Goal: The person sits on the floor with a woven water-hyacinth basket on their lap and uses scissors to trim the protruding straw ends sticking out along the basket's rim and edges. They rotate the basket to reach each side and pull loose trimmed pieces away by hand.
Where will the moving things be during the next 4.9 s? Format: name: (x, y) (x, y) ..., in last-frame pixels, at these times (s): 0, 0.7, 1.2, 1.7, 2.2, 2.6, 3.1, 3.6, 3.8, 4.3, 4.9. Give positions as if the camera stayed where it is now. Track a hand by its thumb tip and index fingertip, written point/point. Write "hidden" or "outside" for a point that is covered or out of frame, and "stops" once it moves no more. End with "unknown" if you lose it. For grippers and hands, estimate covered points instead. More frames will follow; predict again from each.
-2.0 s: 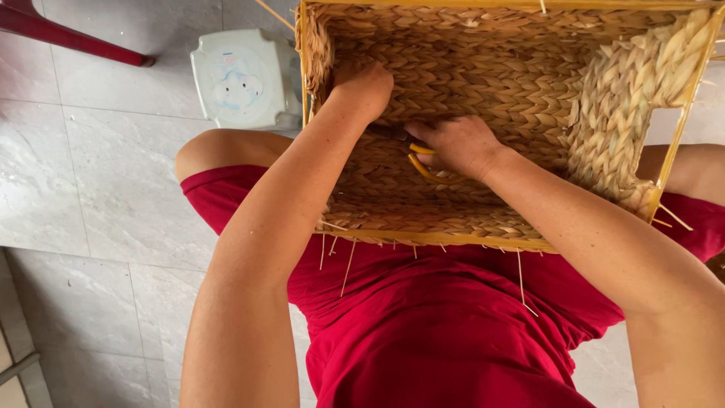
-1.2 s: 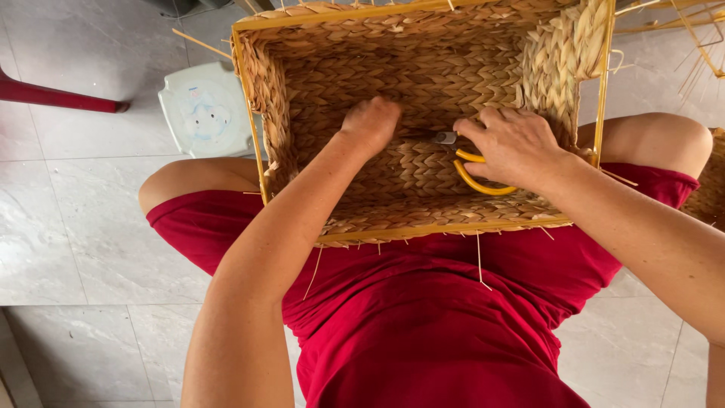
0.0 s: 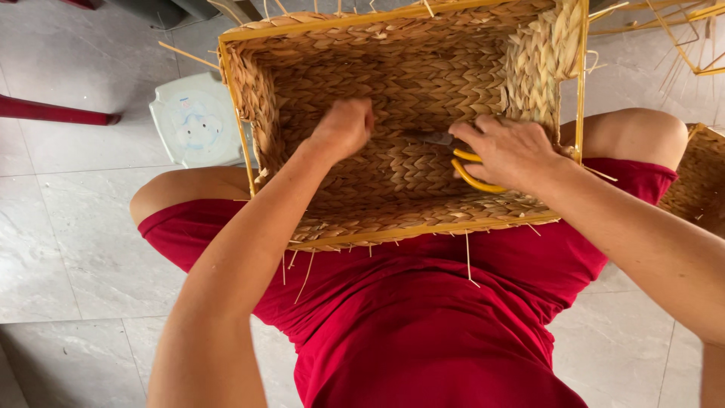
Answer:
yellow-handled scissors: (457, 147) (454, 162) (446, 169) (445, 170) (453, 166) (475, 128) (480, 132) (467, 112) (454, 109) (452, 113) (484, 134)
left hand: (366, 136)/(368, 132) (374, 160)/(379, 155) (380, 159)/(383, 157) (388, 166)/(380, 163) (368, 112)/(373, 113) (392, 80)/(389, 75) (379, 89)/(386, 82) (396, 76)/(397, 69) (396, 76)/(394, 71) (398, 72)/(398, 67) (430, 85)/(429, 76)
right hand: (459, 175)/(456, 135) (469, 183)/(451, 144) (460, 188)/(441, 150) (450, 188)/(439, 154) (456, 186)/(453, 150) (472, 150)/(477, 111) (476, 154)/(482, 115) (465, 141)/(475, 92) (454, 138)/(463, 91) (449, 133)/(455, 95) (468, 160)/(496, 120)

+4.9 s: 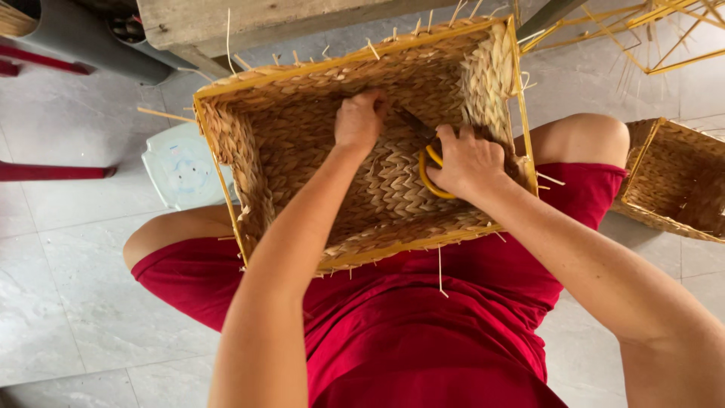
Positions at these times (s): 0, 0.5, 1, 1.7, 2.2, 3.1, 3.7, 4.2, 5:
large woven basket with yellow rim: (365, 150) (365, 149) (364, 150) (365, 151) (362, 150) (363, 152) (368, 152) (374, 161) (367, 151)
yellow-handled scissors: (433, 145) (432, 138) (425, 138) (435, 134) (434, 127) (435, 127) (461, 146) (546, 150) (565, 152)
left hand: (383, 106)/(382, 98) (395, 100)/(387, 96) (390, 100)/(386, 97) (401, 81)/(400, 86) (402, 78)/(401, 81) (409, 77)/(406, 79) (410, 119)/(405, 122) (245, 199)/(217, 168) (232, 202)/(204, 181)
right hand: (421, 170)/(443, 131) (425, 167)/(444, 125) (424, 156)/(430, 122) (431, 162)/(451, 117) (444, 160)/(453, 106) (450, 152)/(453, 110) (454, 163)/(464, 155) (532, 171)/(542, 148) (536, 170)/(559, 141)

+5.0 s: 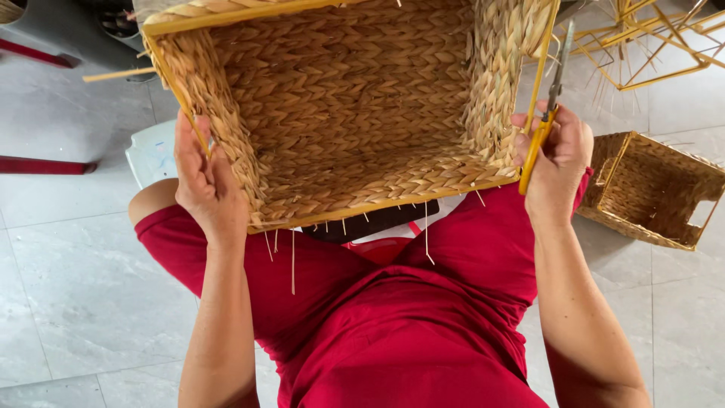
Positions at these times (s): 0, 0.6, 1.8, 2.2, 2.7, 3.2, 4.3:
large woven basket with yellow rim: (353, 104) (352, 99) (340, 102) (336, 104) (338, 102) (340, 102) (344, 98)
yellow-handled scissors: (548, 113) (566, 125) (521, 34) (513, 52) (522, 89) (503, 95) (525, 46)
left hand: (212, 153)/(182, 123) (315, 136)/(311, 120) (463, 55)/(455, 46) (459, 47)/(452, 43) (457, 129)/(455, 122) (462, 127)/(460, 118) (467, 107)/(455, 97)
right hand: (520, 134)/(542, 103) (563, 162)/(585, 103) (500, 81)/(504, 47) (493, 94)/(495, 75) (513, 133)/(512, 111) (492, 135)/(494, 119) (532, 100)/(514, 79)

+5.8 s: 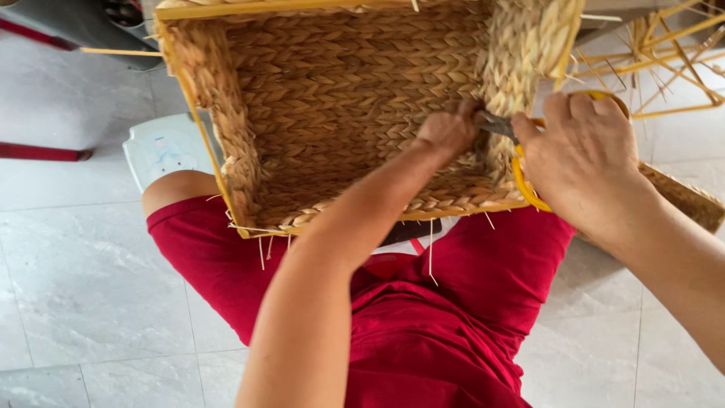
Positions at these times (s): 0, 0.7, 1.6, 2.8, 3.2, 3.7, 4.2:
large woven basket with yellow rim: (368, 111) (365, 110) (380, 105) (387, 112) (387, 110) (387, 108) (380, 126)
yellow-handled scissors: (528, 138) (547, 140) (526, 101) (478, 217) (429, 215) (530, 219) (567, 212)
left hand: (450, 126)/(490, 107) (465, 107)/(477, 101) (477, 115)/(471, 107) (210, 240)/(207, 225) (261, 242)/(262, 231) (197, 259)/(194, 230) (237, 210)/(222, 167)
right hand: (538, 147)/(528, 116) (549, 170)/(551, 117) (514, 139)/(519, 119) (483, 245)/(471, 193) (437, 241)/(417, 196) (516, 236)/(523, 195) (555, 220)/(572, 196)

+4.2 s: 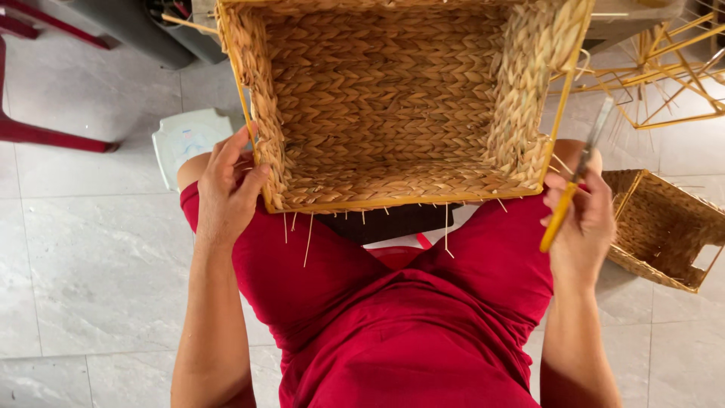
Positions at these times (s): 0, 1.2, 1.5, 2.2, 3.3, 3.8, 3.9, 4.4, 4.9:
large woven basket with yellow rim: (399, 100) (409, 214) (429, 235) (436, 212) (425, 205) (411, 197) stops
yellow-handled scissors: (573, 181) (678, 215) (629, 273) (595, 257) (662, 235) (628, 203) (630, 202) (620, 211) (574, 198)
left hand: (265, 166)/(255, 124) (216, 171)/(208, 142) (436, 272)/(440, 268) (533, 232)/(530, 232) (487, 294)/(489, 285) (464, 292)/(469, 286) (460, 289)/(465, 283) (454, 226)/(460, 214) (529, 149)/(520, 146)
right hand: (562, 189)/(578, 167) (653, 221)/(680, 199) (601, 293)/(642, 247) (582, 280)/(595, 245) (630, 271)/(645, 202) (642, 236)/(624, 175) (637, 235)/(626, 177) (604, 257)/(607, 184) (578, 229)/(565, 170)

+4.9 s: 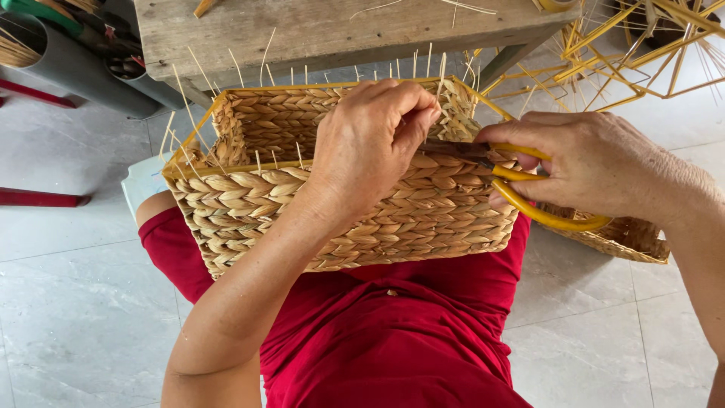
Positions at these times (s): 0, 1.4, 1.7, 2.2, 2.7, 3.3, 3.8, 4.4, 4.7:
large woven basket with yellow rim: (349, 179) (331, 174) (331, 171) (333, 169) (329, 169) (328, 169) (327, 168) (321, 167) (318, 169)
yellow-handled scissors: (496, 161) (370, 153) (371, 150) (365, 140) (339, 136) (337, 135) (328, 135) (316, 126) (269, 137)
left hand: (431, 113)/(423, 113) (274, 195)/(267, 165) (276, 193)/(264, 163) (254, 198)/(222, 165) (255, 196)/(219, 158) (252, 197)/(216, 159) (253, 195)/(214, 157) (209, 199)/(154, 164) (212, 198)/(157, 163)
right hand: (505, 189)/(484, 137) (372, 184)/(353, 126) (368, 188)/(360, 131) (365, 193)/(351, 119) (350, 163)/(327, 117) (342, 198)/(324, 118) (332, 190)/(320, 118) (316, 191)/(303, 104) (271, 200)/(250, 116)

